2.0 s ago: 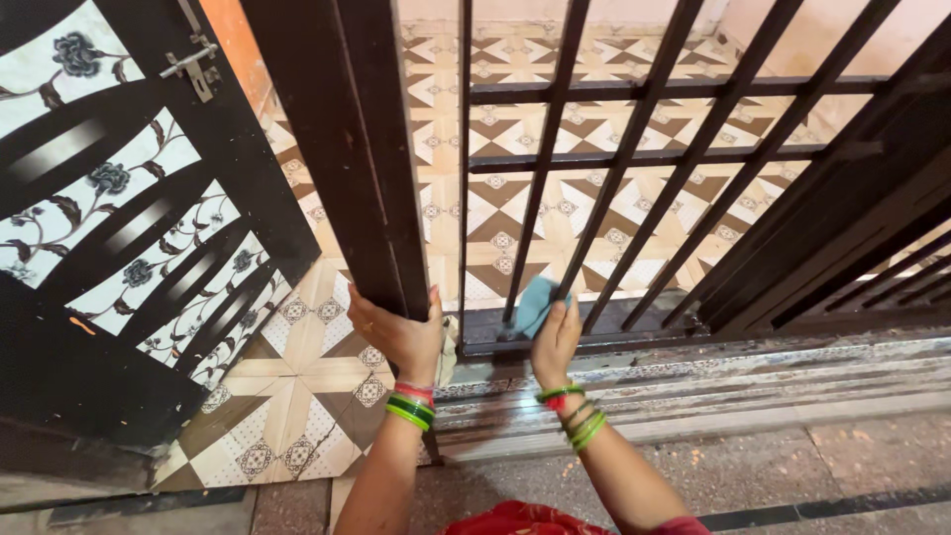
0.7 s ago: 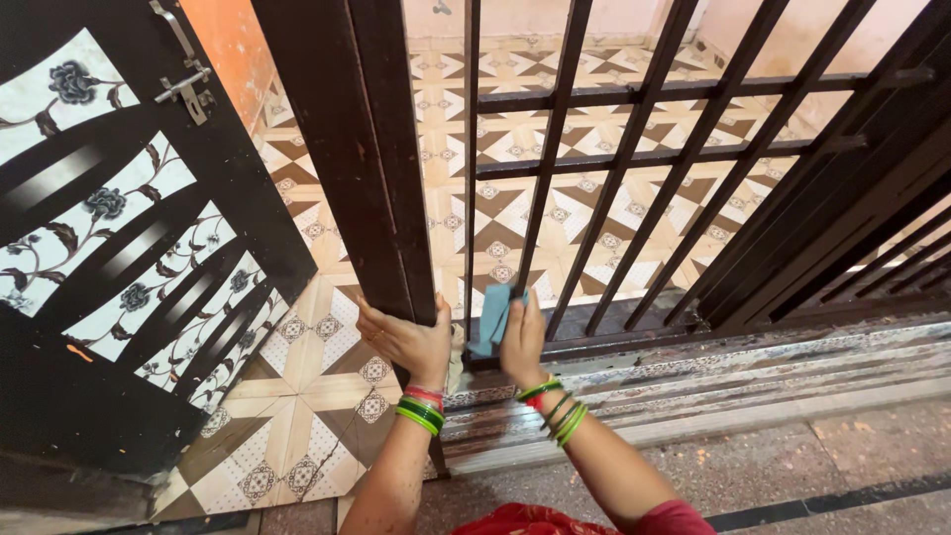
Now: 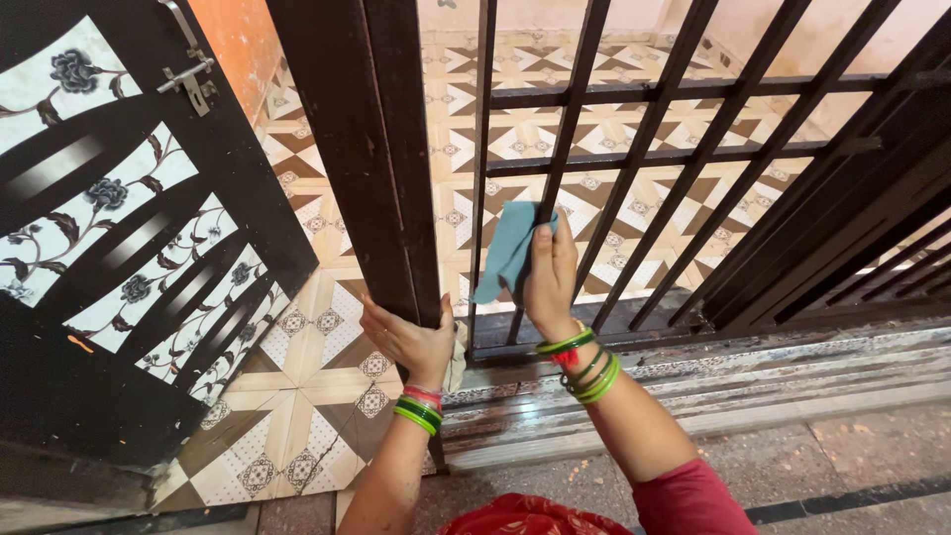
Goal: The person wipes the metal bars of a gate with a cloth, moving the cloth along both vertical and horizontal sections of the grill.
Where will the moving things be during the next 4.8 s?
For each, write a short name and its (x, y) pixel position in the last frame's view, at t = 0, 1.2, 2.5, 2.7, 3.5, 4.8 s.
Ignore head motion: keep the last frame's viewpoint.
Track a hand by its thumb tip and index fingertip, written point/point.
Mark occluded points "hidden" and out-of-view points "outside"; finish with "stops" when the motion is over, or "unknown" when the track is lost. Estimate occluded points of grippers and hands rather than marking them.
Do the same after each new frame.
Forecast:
blue cleaning cloth: (511, 245) (464, 256) (453, 298) (458, 318) (491, 334) (496, 335)
left hand: (448, 296)/(362, 298) (449, 301)/(365, 293) (420, 310)/(366, 288) (442, 299)/(366, 294) stops
right hand: (546, 232)/(526, 231) (487, 245)/(473, 223) (463, 287)/(463, 272) (465, 325)/(466, 296) (493, 354)/(497, 360) (496, 377)/(486, 338)

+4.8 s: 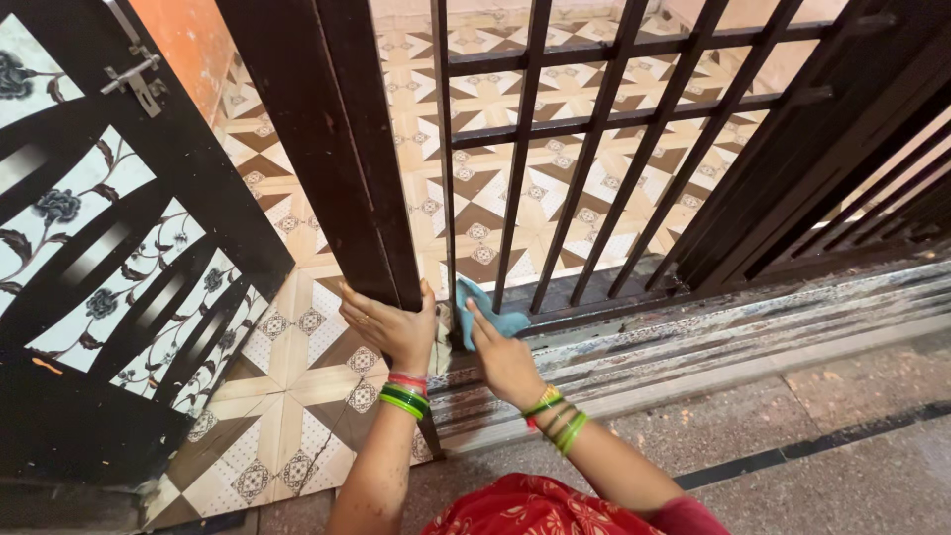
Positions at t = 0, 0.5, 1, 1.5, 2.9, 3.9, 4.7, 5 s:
blue cleaning cloth: (483, 312) (572, 314) (532, 310) (533, 309) (566, 309) (564, 304) (597, 293) (599, 290)
left hand: (424, 283)/(342, 286) (427, 288)/(343, 278) (425, 287)/(341, 286) (420, 289)/(338, 286) (424, 289)/(339, 287) (423, 290)/(334, 287) (420, 290)/(326, 292) (419, 287)/(320, 290)
right hand: (486, 353)/(473, 316) (545, 348)/(542, 322) (508, 339)/(505, 303) (512, 336)/(507, 305) (540, 345)/(550, 321) (544, 338)/(546, 304) (575, 325)/(578, 302) (578, 319)/(578, 297)

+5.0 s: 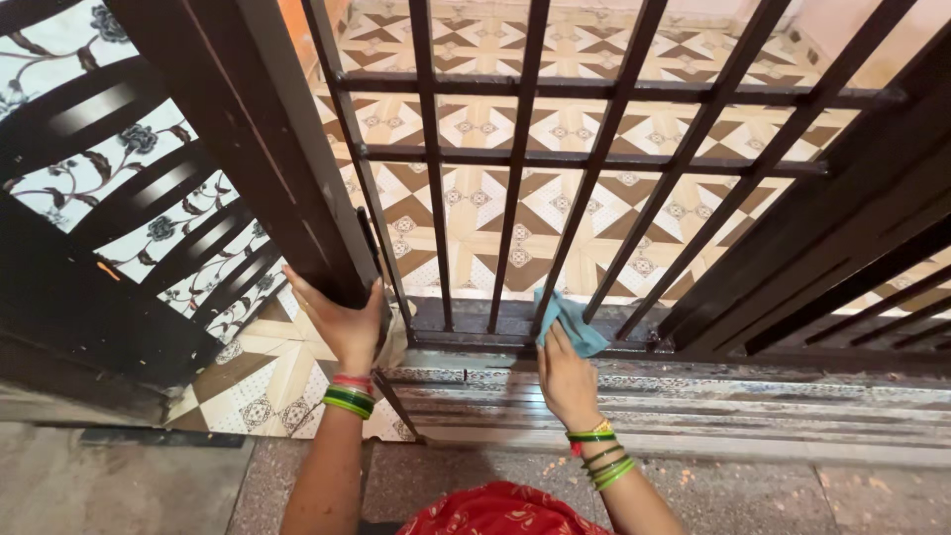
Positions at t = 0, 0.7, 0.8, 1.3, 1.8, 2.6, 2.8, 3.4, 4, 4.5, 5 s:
blue cleaning cloth: (569, 322) (576, 324) (570, 318) (607, 353) (607, 323) (623, 335) (625, 339) (635, 358) (672, 339) (645, 324) (657, 362)
right hand: (539, 347)/(547, 324) (547, 355)/(552, 332) (541, 343)/(546, 321) (598, 378)/(592, 366) (584, 344)/(587, 328) (588, 358)/(593, 329) (590, 364)/(594, 340) (616, 389)/(618, 358) (654, 360)/(659, 347) (617, 359)/(629, 325) (629, 399)/(625, 374)

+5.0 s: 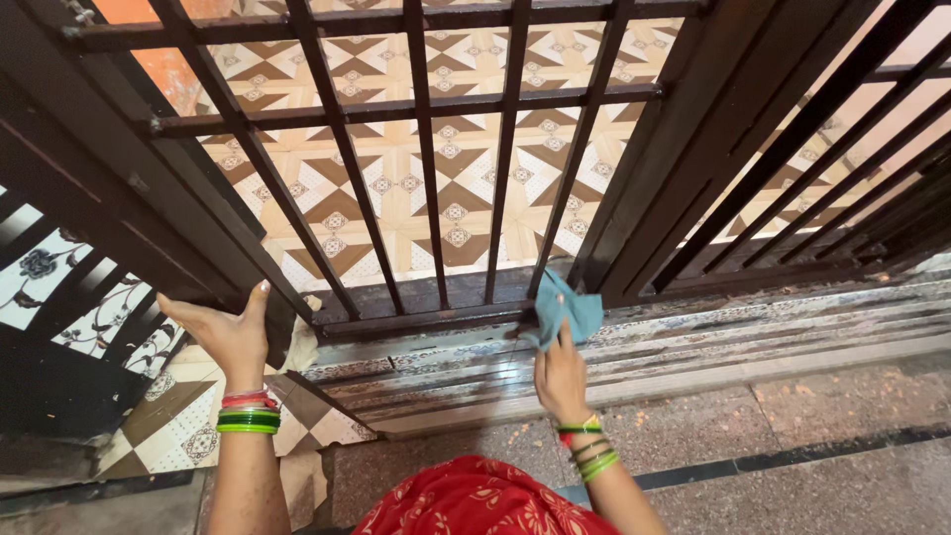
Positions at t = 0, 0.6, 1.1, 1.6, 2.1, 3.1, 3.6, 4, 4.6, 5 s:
blue cleaning cloth: (565, 311) (525, 294) (491, 311) (501, 280) (393, 286) (489, 300) (360, 313) (362, 345) (282, 218) (330, 317)
left hand: (266, 286)/(163, 299) (261, 287)/(156, 294) (264, 289)/(155, 297) (270, 288)/(161, 299) (266, 291)/(167, 303) (283, 297)/(192, 289) (289, 298)/(194, 296) (292, 297)/(194, 298) (301, 300)/(209, 296) (299, 305)/(204, 302)
right hand: (544, 350)/(537, 327) (487, 315)/(508, 285) (496, 331)/(497, 307) (485, 310)/(496, 285) (377, 323)/(379, 293) (449, 320)/(463, 291) (330, 351)/(323, 319) (371, 350)/(373, 334) (281, 218)/(293, 187) (334, 309)/(342, 294)

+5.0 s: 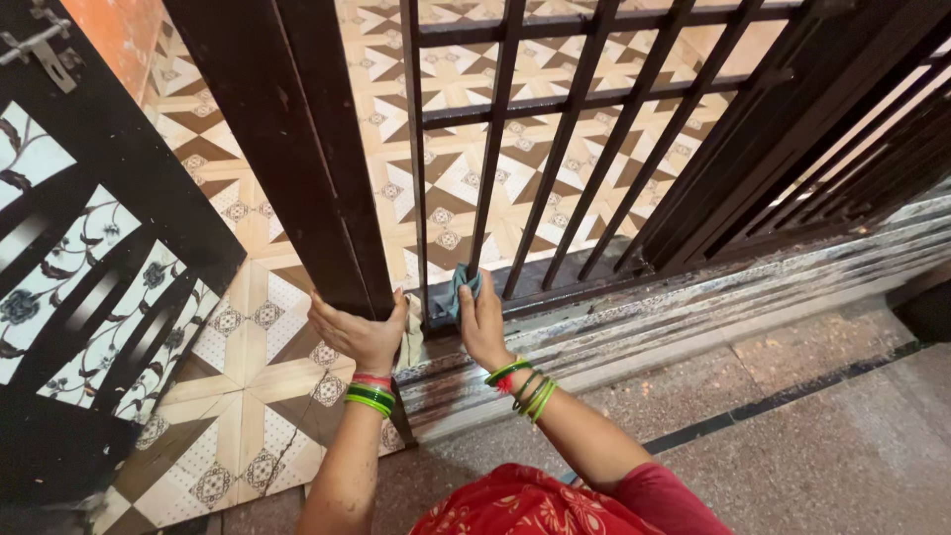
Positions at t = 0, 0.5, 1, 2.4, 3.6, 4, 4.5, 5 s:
blue cleaning cloth: (458, 293) (550, 300) (533, 191) (522, 233) (553, 268) (577, 199) (556, 237) (622, 272)
left hand: (398, 291)/(313, 294) (398, 291)/(312, 295) (400, 292)/(314, 294) (398, 290)/(314, 293) (397, 293)/(312, 296) (397, 296)/(309, 300) (385, 297)/(299, 300) (460, 266)/(430, 235)
right hand: (465, 284)/(465, 270) (580, 312)/(578, 288) (549, 175)/(543, 146) (527, 215)/(524, 211) (556, 259)/(556, 257) (590, 199)/(601, 173) (559, 229)/(550, 230) (658, 274)/(649, 252)

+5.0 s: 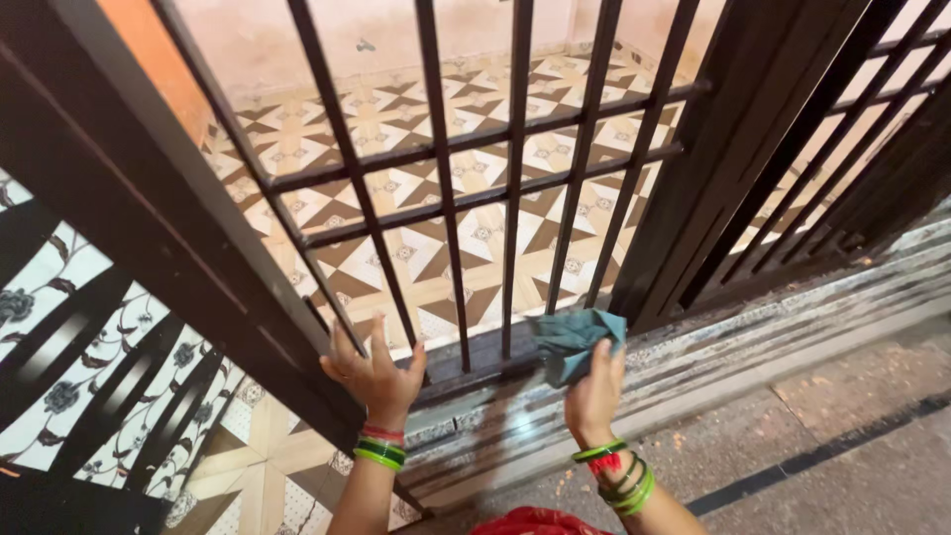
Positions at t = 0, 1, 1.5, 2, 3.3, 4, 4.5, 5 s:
blue cleaning cloth: (575, 340) (542, 318) (640, 305) (614, 228) (680, 161) (608, 308) (659, 177) (618, 318)
right hand: (608, 341)/(602, 318) (550, 300)/(540, 295) (652, 324)/(655, 299) (627, 209)/(611, 203) (691, 156)/(685, 132) (614, 301)/(614, 294) (660, 167)/(668, 157) (616, 328)/(621, 307)

